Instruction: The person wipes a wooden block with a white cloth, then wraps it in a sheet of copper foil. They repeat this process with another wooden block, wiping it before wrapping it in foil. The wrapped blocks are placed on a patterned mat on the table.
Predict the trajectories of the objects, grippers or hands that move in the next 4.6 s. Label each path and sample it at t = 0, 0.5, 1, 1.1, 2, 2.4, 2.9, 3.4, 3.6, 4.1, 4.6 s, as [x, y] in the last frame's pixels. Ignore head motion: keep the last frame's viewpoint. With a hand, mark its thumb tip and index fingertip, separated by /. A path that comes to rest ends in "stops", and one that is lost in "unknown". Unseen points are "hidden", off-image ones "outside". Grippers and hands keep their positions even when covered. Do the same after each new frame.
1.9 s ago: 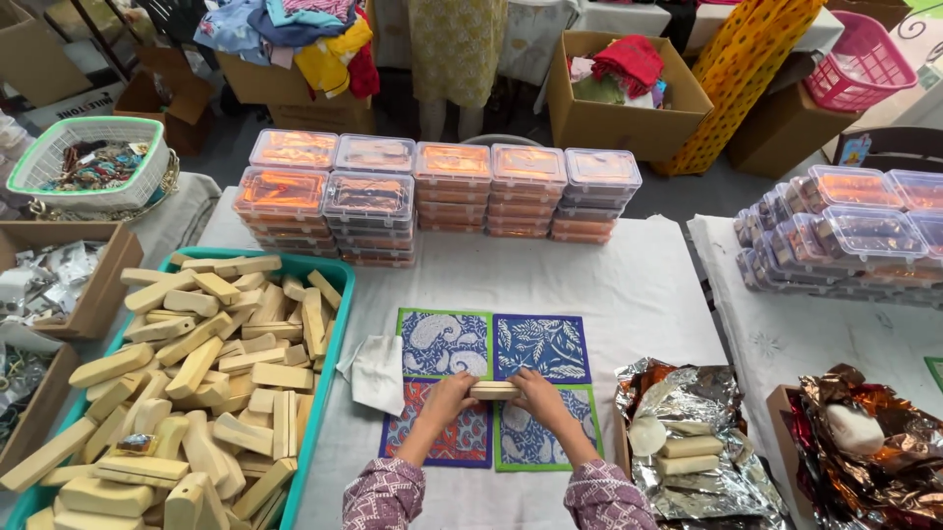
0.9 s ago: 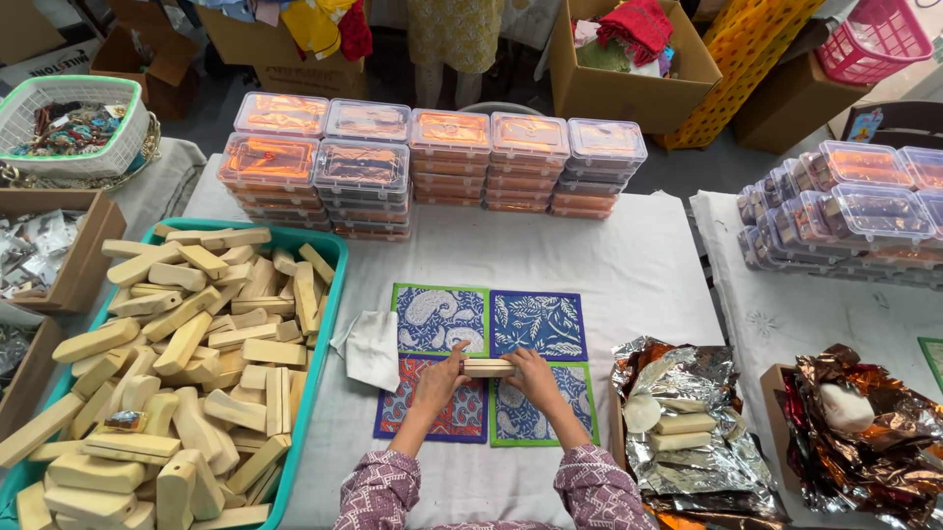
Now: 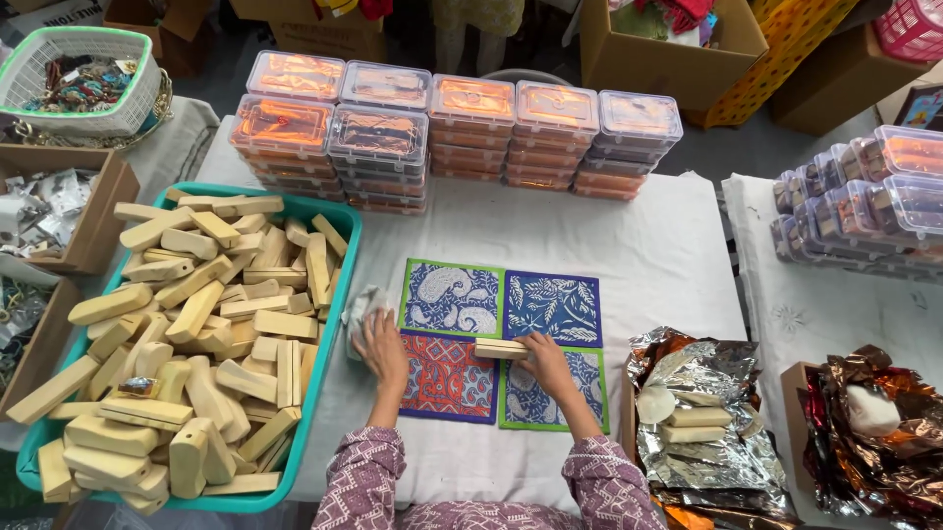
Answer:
copper and silver foil sheet: hidden hidden hidden hidden hidden hidden hidden [697, 359] [697, 359] [685, 365] [727, 365]
left hand: [404, 329]/[396, 310] [489, 361]/[496, 330] [493, 362]/[497, 324] [494, 363]/[494, 323] [491, 358]/[488, 339] [488, 359]/[487, 337] [486, 358]/[472, 318] [480, 355]/[471, 338] [481, 360]/[474, 344] stops
right hand: [518, 363]/[515, 338] [519, 365]/[515, 340] [519, 363]/[516, 340] [517, 365]/[517, 341] [520, 368]/[516, 341] [520, 365]/[514, 338] [573, 344]/[586, 320] [735, 370]/[751, 384] [727, 359]/[736, 372] [690, 378]/[719, 376] [727, 355]/[756, 358]

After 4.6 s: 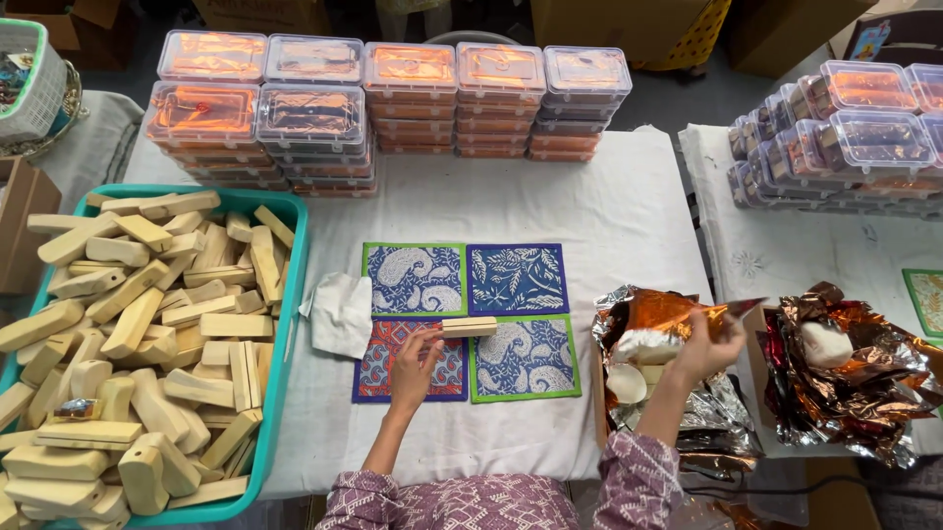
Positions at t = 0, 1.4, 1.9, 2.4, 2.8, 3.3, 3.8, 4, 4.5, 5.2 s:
small stack of pale wooden blocks: [469, 327] [469, 327] [465, 323] [464, 324] [490, 338] [497, 343] [499, 343] [498, 344] [469, 320] [476, 315]
copper and silver foil sheet: [690, 319] [459, 272] [440, 272] [459, 262] [461, 245] [440, 196] [474, 210] [467, 254] [444, 278] [434, 290]
left hand: [442, 343]/[440, 332] [455, 304]/[458, 294] [412, 261]/[406, 256] [451, 226]/[445, 222] [466, 204]/[458, 204] [451, 164]/[452, 159] [493, 251]/[497, 246] [474, 301]/[479, 294] [492, 358]/[483, 326] [477, 363]/[467, 328]
right hand: [689, 310]/[716, 310] [488, 310]/[483, 298] [464, 338]/[470, 311] [467, 340]/[466, 313] [489, 352]/[492, 327] [499, 358]/[500, 332] [501, 360]/[501, 333] [502, 362]/[501, 335] [470, 335]/[468, 319] [475, 327]/[482, 307]

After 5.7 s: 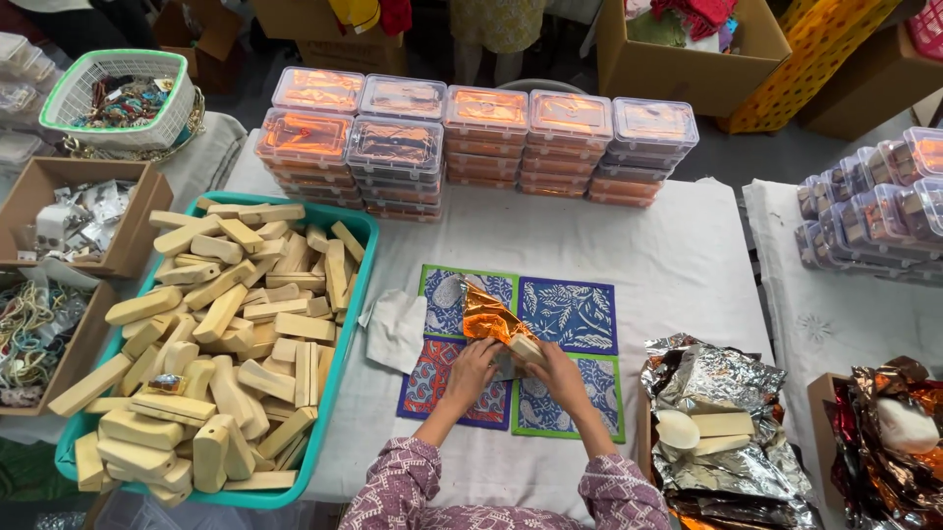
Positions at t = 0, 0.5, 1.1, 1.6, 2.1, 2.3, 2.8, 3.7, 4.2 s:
left hand: [497, 365]/[499, 343] [492, 359]/[501, 331] [533, 302]/[544, 255] [533, 352]/[489, 303] [507, 364]/[517, 337] [516, 369]/[518, 344] [515, 366]/[504, 349] [509, 372]/[501, 337] [521, 390]/[514, 364]

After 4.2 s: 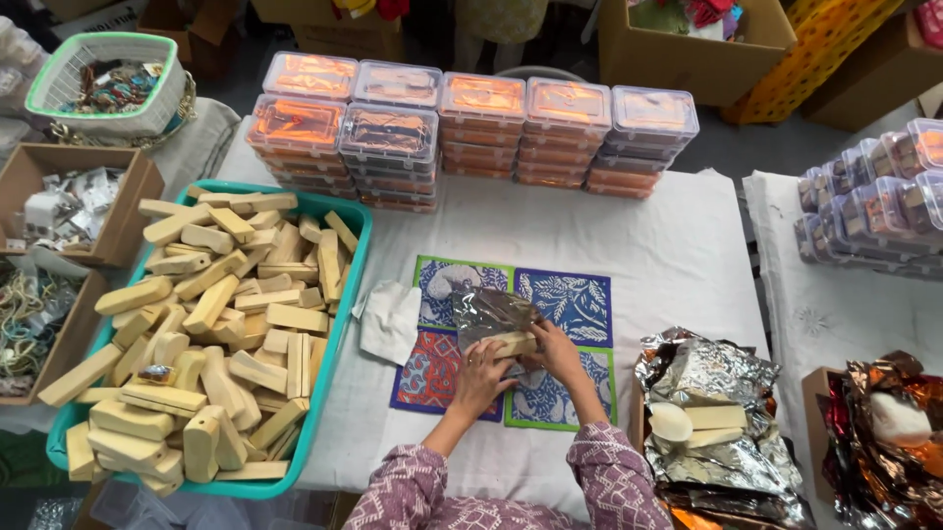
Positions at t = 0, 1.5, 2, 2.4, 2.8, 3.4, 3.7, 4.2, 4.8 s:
copper and silver foil sheet: [497, 324] [499, 307] [504, 302] [508, 299] [509, 297] [511, 289] [512, 287] [517, 283] [517, 291]
left hand: [514, 380]/[507, 355] [513, 355]/[505, 336] [509, 342]/[509, 332] [514, 347]/[513, 333] [506, 343]/[511, 323] [508, 333]/[510, 315] [509, 337]/[514, 304] stops
right hand: [526, 358]/[526, 328] [525, 359]/[523, 333] [524, 344]/[522, 331] [524, 338]/[522, 329] [526, 328]/[527, 318] [523, 336]/[519, 310] stops

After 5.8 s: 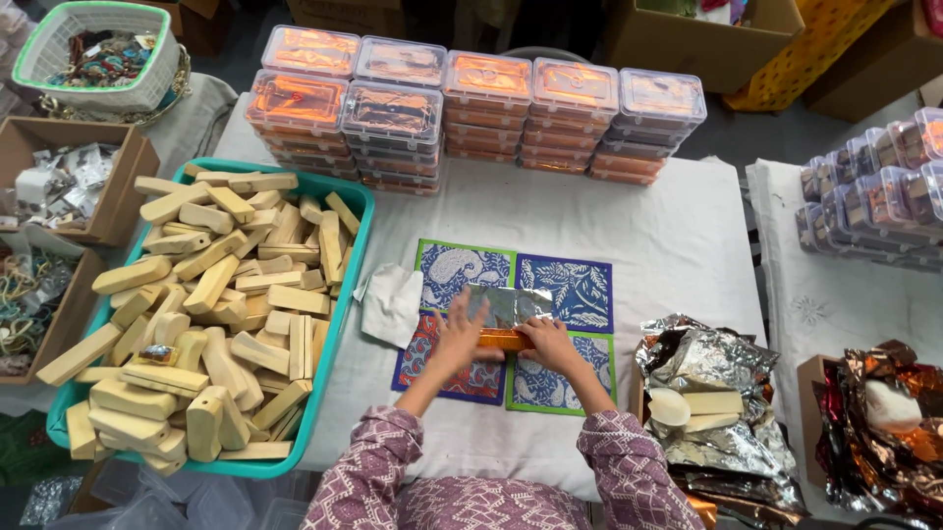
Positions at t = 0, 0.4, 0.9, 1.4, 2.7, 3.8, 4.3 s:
left hand: [499, 343]/[482, 295] [504, 352]/[502, 326] [494, 348]/[501, 332] [488, 344]/[501, 331] [497, 351]/[503, 325] [495, 343]/[495, 319] [493, 349]/[494, 312]
right hand: [520, 358]/[517, 329] [522, 358]/[517, 328] [520, 358]/[516, 325] [550, 328]/[558, 316] [516, 347]/[516, 328] [516, 341]/[519, 318] [516, 341]/[520, 317]

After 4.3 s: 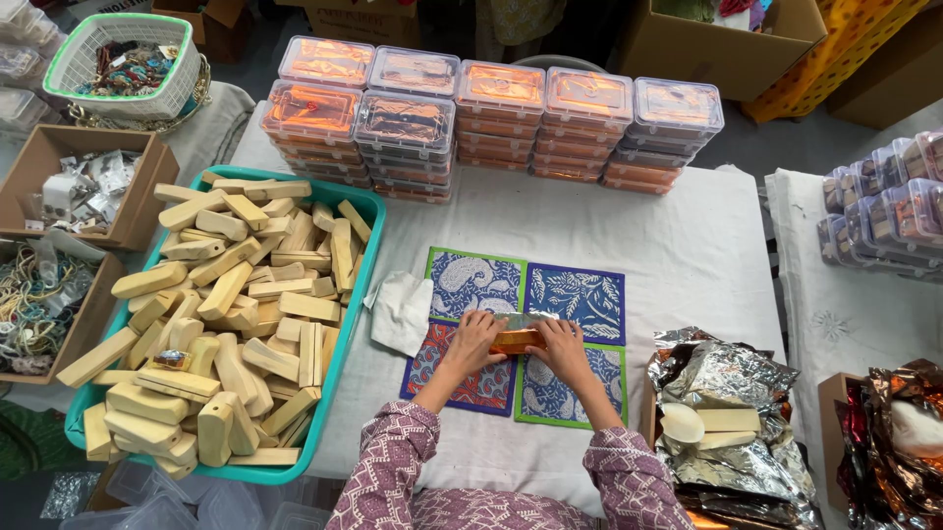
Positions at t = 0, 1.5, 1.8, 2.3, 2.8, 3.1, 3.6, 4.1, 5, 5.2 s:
copper and silver foil sheet: [516, 336] [513, 333] [530, 307] [524, 323] [522, 326] [519, 324] [519, 324] [517, 330] [530, 358] [529, 358]
left hand: [503, 358]/[504, 321] [513, 333]/[515, 325] [522, 327]/[515, 313] [523, 323]/[516, 311] [524, 327]/[523, 321] [520, 324]/[521, 317] [519, 328]/[522, 316] [502, 320]/[509, 313] [519, 363]/[528, 348] [517, 362]/[524, 348]
right hand: [526, 350]/[531, 326] [529, 342]/[530, 318] [545, 314]/[577, 294] [540, 318]/[528, 316] [540, 321]/[523, 321] [555, 314]/[530, 319] [540, 327]/[526, 327] [539, 331]/[535, 337] [548, 343]/[556, 331] [529, 375]/[536, 342]

